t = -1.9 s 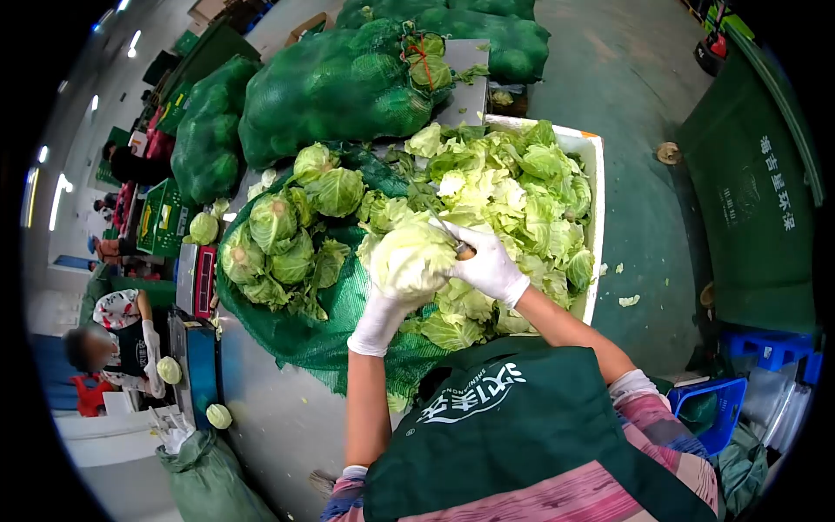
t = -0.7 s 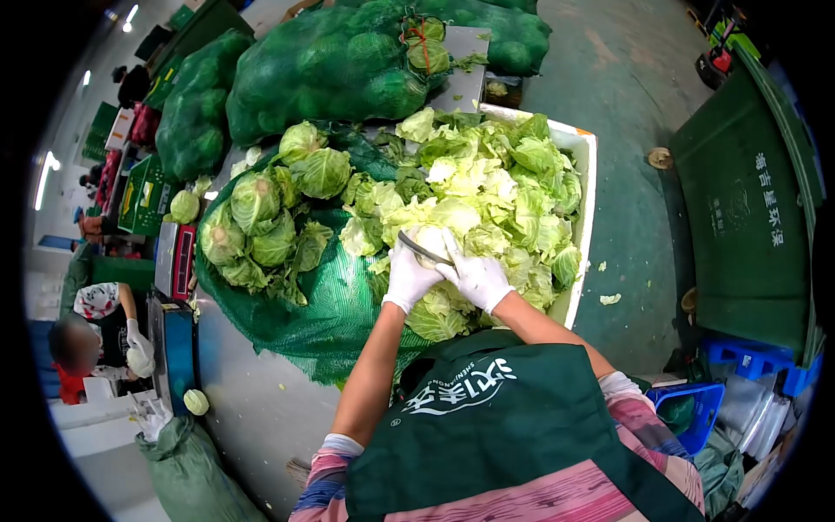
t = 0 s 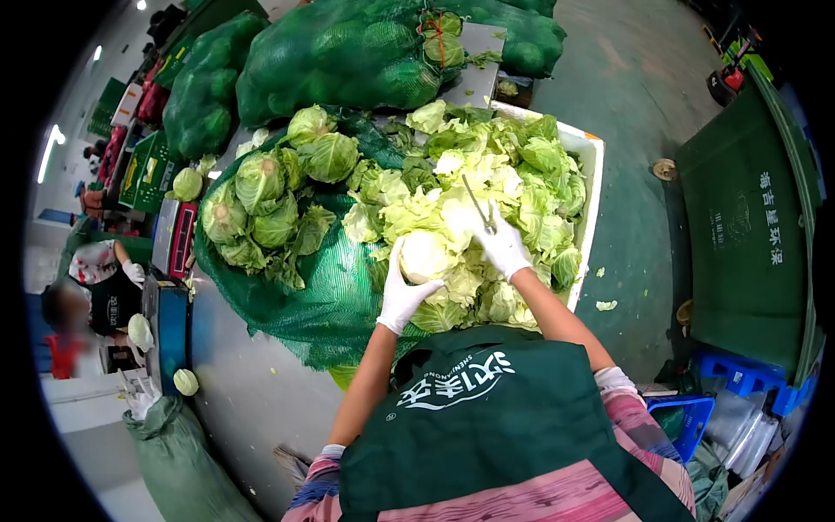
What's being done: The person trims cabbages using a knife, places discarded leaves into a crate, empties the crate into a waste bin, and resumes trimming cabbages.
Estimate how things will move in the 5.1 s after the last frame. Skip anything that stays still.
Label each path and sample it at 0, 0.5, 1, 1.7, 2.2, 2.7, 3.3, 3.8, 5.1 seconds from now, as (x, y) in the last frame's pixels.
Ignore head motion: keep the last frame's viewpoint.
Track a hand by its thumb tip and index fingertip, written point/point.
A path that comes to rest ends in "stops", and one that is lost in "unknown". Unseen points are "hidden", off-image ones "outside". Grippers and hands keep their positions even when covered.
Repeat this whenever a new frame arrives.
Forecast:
knife with wooden handle: (479, 209) (415, 241) (479, 189) (391, 265) (463, 181) (426, 199) (397, 270) (420, 203) (461, 201)
pale green cabbage: (424, 257) (416, 261) (404, 263) (375, 250) (369, 257) (379, 252) (387, 259) (394, 259) (402, 277)
left hand: (440, 284)/(403, 238) (391, 251)/(390, 242) (371, 258)/(381, 239) (338, 253)/(358, 239) (332, 259)/(367, 233) (344, 247)/(377, 229) (344, 251)/(382, 228) (340, 255)/(391, 233) (420, 316)/(385, 242)
right hand: (468, 227)/(494, 206) (415, 278)/(436, 235) (470, 214)/(489, 206) (399, 293)/(404, 279) (453, 214)/(456, 212) (413, 246)/(418, 232) (420, 313)/(422, 299) (409, 245)/(433, 182) (443, 247)/(443, 235)

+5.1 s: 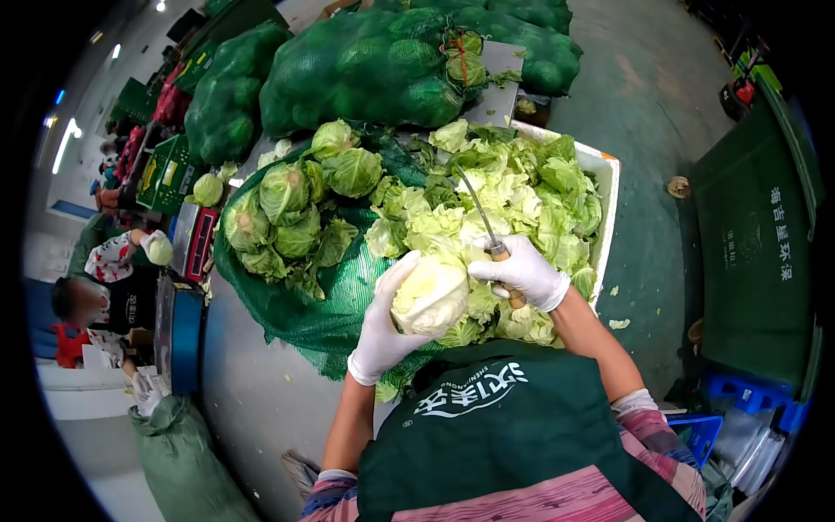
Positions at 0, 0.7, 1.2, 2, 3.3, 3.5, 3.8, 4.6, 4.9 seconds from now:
knife with wooden handle: (485, 222) (447, 307) (501, 227) (504, 228) (523, 201) (462, 246) (474, 255) (454, 260) (447, 262)
pale green cabbage: (429, 294) (423, 280) (315, 311) (205, 400) stops
green cabbage: (284, 192) (284, 192) (284, 192) (284, 192) (407, 224) (450, 247) (450, 248) (424, 282) (425, 276)
pile of loose cabbage leaves: (509, 219) (509, 219) (509, 219) (495, 209) (542, 208) (547, 223) stops
left hand: (443, 331)/(412, 259) (435, 309)/(410, 259) (297, 316)/(320, 289) (256, 267)/(243, 258) (416, 239)/(383, 201) (461, 266)/(428, 232) (463, 263)/(428, 233) (367, 238)/(370, 214) (449, 287)/(393, 271)
right hand: (468, 266)/(467, 254) (461, 364)/(463, 346) (502, 257)/(511, 245) (494, 245)/(511, 243) (516, 204)/(516, 189) (477, 265)/(479, 251) (477, 267)/(483, 263) (441, 277)/(442, 255) (450, 274)/(453, 263)

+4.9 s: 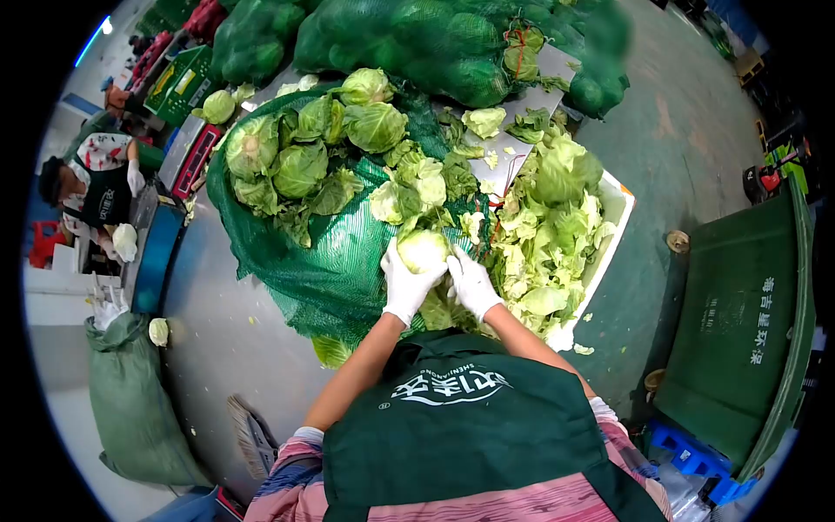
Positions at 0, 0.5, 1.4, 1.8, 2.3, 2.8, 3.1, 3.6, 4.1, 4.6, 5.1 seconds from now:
knife with wooden handle: (449, 244) (431, 239) (472, 230) (481, 221) (423, 253) (465, 239) (471, 244) hidden hidden hidden hidden
left hand: (445, 270)/(392, 237) (442, 269)/(402, 225) (447, 277)/(415, 232) (428, 292)/(407, 239) (450, 272)/(408, 234) (435, 276)/(403, 238) (422, 275)/(400, 238) (425, 253)/(395, 220) (441, 261)/(411, 217) (422, 269)/(396, 228) (412, 277)/(394, 240)
right hand: (449, 257)/(453, 246) (442, 251)/(443, 226) (461, 242)/(467, 224) (476, 238)/(485, 213) (442, 265)/(442, 233) (446, 254)/(479, 212) (460, 256)/(465, 243) (463, 232)/(474, 215) (448, 253)/(454, 231) (453, 235)/(451, 219) (490, 227)/(490, 218)

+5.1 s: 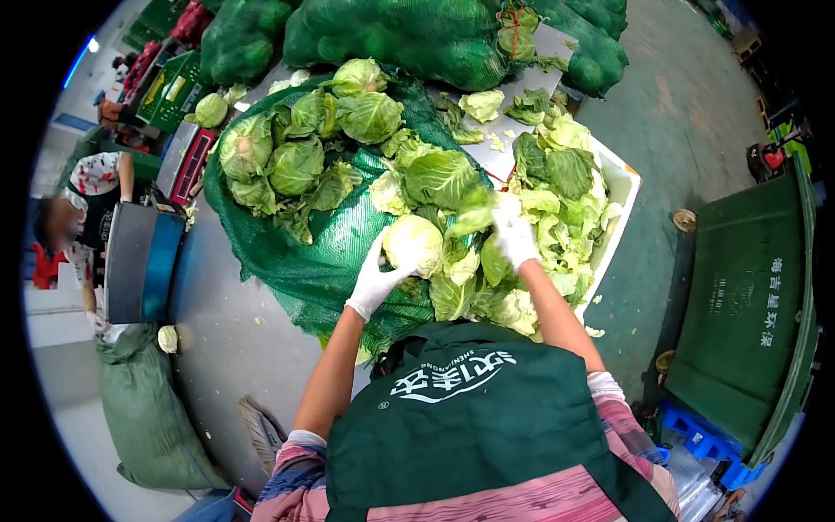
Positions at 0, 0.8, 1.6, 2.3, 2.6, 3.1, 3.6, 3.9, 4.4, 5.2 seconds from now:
knife with wooden handle: hidden hidden (474, 224) (432, 222) hidden hidden hidden hidden (444, 220) (443, 216)
green cabbage: (412, 245) (423, 232) (421, 256) (432, 234) (440, 243) (432, 250) (421, 236) (435, 222) (445, 223) (428, 240)
left hand: (416, 269)/(395, 232) (443, 245)/(417, 219) (426, 287)/(398, 233) (454, 249)/(423, 219) (446, 274)/(413, 225) (433, 280)/(415, 226) (396, 243)/(394, 231) (456, 231)/(424, 201) (465, 248)/(421, 199) (444, 265)/(410, 218)
right hand: (494, 214)/(493, 204) (440, 223)/(442, 206) (457, 229)/(470, 222) (448, 232)/(446, 204) (511, 201)/(516, 192) (447, 235)/(458, 243) (464, 221)/(472, 214) (469, 223)/(466, 244) (462, 239)/(462, 201) (442, 238)/(462, 216)

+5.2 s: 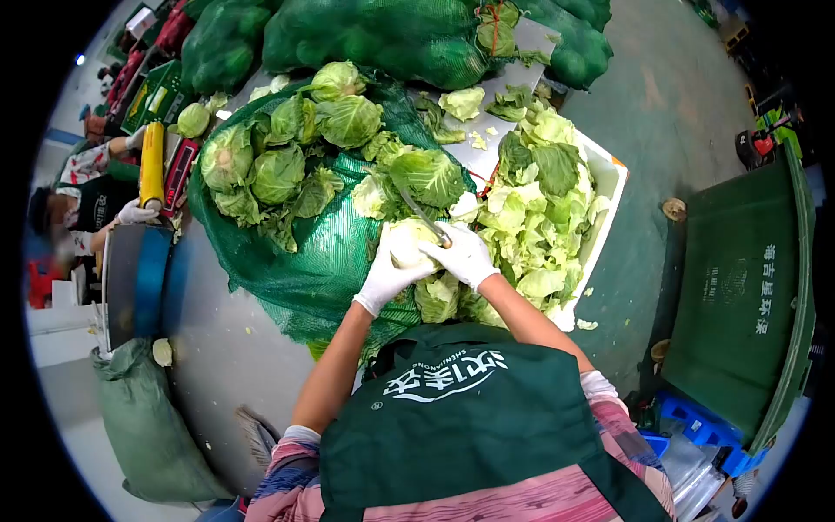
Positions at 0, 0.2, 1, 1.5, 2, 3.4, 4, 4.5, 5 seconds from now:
knife with wooden handle: (425, 219) (446, 213) (428, 219) (440, 213) (470, 211) (425, 238) (405, 224) (419, 294) (407, 218)
green cabbage: (411, 244) (415, 251) (406, 269) (409, 272) (392, 270) (382, 250) (383, 238) (371, 231) (399, 232)
left hand: (428, 269)/(392, 223) (426, 271)/(391, 229) (415, 295)/(388, 255) (415, 295)/(386, 248) (375, 269)/(384, 248) (335, 246)/(384, 224) (344, 236)/(382, 214) (338, 227)/(366, 210) (375, 236)/(393, 209)
right hand: (425, 242)/(444, 218) (442, 230)/(452, 233) (421, 248)/(436, 223) (448, 237)/(453, 230) (473, 245)/(482, 230) (407, 253)/(408, 225) (407, 271)/(415, 213) (414, 322)/(405, 296) (423, 240)/(438, 193)

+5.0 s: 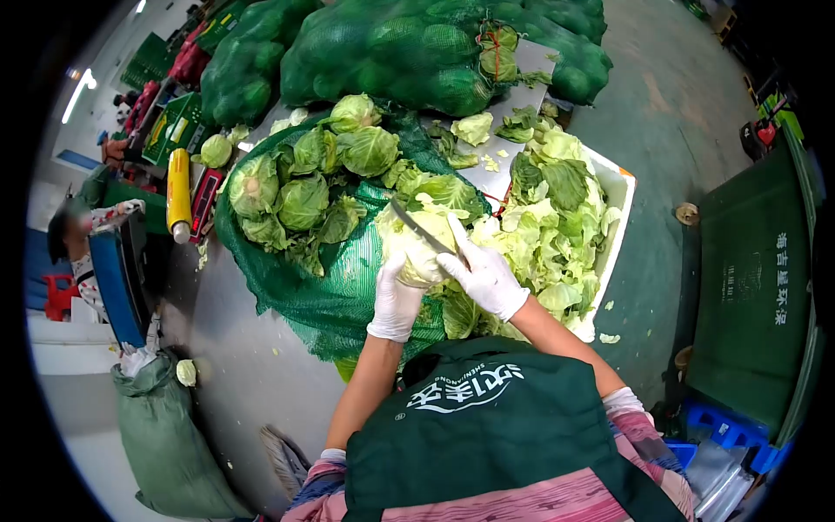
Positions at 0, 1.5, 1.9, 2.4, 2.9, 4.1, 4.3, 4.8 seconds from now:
knife with wooden handle: (428, 236) (464, 210) (478, 253) (475, 259) (472, 264) (452, 242) (446, 228) (477, 216)
green cabbage: (421, 249) (413, 263) (425, 247) (401, 257) (376, 287) (252, 370) (245, 385) (195, 378)
left hand: (400, 253)/(415, 229) (431, 286)/(395, 232) (435, 286)/(378, 213) (448, 289)/(397, 226) (434, 272)/(413, 234) (241, 379)/(251, 359) (237, 391)/(239, 385) (404, 331)/(380, 286)
right hand: (443, 256)/(454, 212) (449, 228)/(453, 228) (473, 221)/(450, 242) (441, 243)/(442, 214) (473, 236)/(442, 242) (444, 262)/(444, 262) (442, 237)/(446, 240) (473, 237)/(482, 210)

